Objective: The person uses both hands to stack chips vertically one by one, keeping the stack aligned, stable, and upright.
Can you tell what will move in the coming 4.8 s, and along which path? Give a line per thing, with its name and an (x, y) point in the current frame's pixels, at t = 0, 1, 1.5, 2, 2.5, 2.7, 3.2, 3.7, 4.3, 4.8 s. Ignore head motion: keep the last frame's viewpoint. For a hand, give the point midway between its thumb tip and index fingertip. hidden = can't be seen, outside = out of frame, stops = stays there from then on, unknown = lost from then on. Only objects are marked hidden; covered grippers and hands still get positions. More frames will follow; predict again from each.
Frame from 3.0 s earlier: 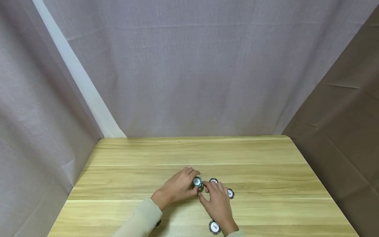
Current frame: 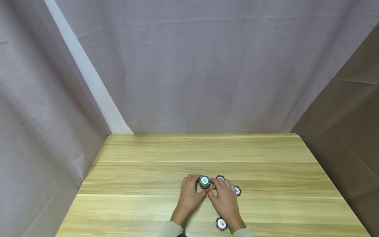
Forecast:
right hand: (215, 184) (216, 184) (216, 185) (217, 184) (218, 183) (222, 179) (226, 180) (227, 181) (226, 181) (219, 179)

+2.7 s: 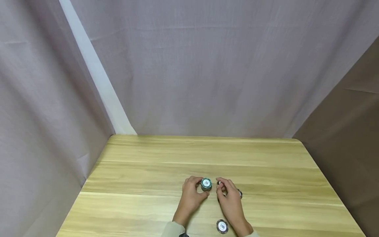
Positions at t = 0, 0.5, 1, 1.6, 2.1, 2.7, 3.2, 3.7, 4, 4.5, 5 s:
black poker chip: (221, 183) (221, 183) (222, 184) (222, 184) (215, 182) (207, 181) stops
right hand: (223, 182) (227, 182) (229, 184) (228, 184) (221, 181) (213, 181) (211, 180) (211, 181) (217, 179) (238, 182) (243, 192)

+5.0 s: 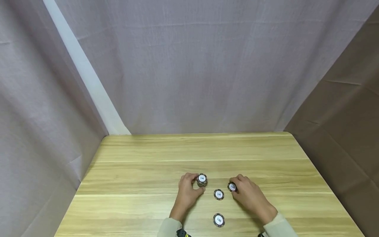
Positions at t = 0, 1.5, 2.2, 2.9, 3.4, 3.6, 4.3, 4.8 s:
black poker chip: (232, 186) (215, 175) (204, 177) stops
right hand: (237, 186) (220, 174) (209, 175) (208, 176) (219, 182) (222, 189) (225, 194) (225, 194)

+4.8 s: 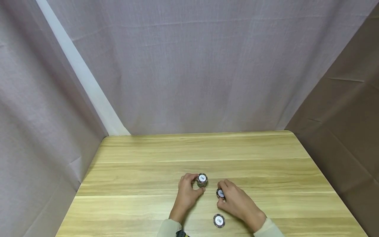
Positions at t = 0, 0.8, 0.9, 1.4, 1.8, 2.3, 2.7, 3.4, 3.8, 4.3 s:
black poker chip: (221, 194) (220, 192) (220, 192) (218, 186) (215, 180) (206, 176) (203, 177) stops
right hand: (226, 194) (225, 193) (225, 192) (223, 185) (220, 177) (211, 174) (208, 175) (207, 175) (210, 175) (219, 183)

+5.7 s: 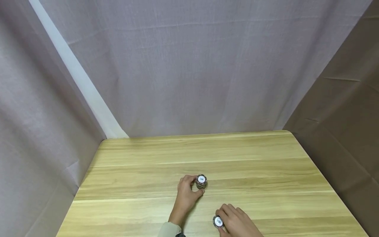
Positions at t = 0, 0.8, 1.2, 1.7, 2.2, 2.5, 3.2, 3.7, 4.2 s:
black poker chip: (219, 222) (220, 211) (215, 199) (210, 186) (206, 180) (204, 179) stops
right hand: (224, 221) (225, 213) (221, 200) (215, 186) (211, 181) (209, 178) (208, 179) (207, 178) (217, 183)

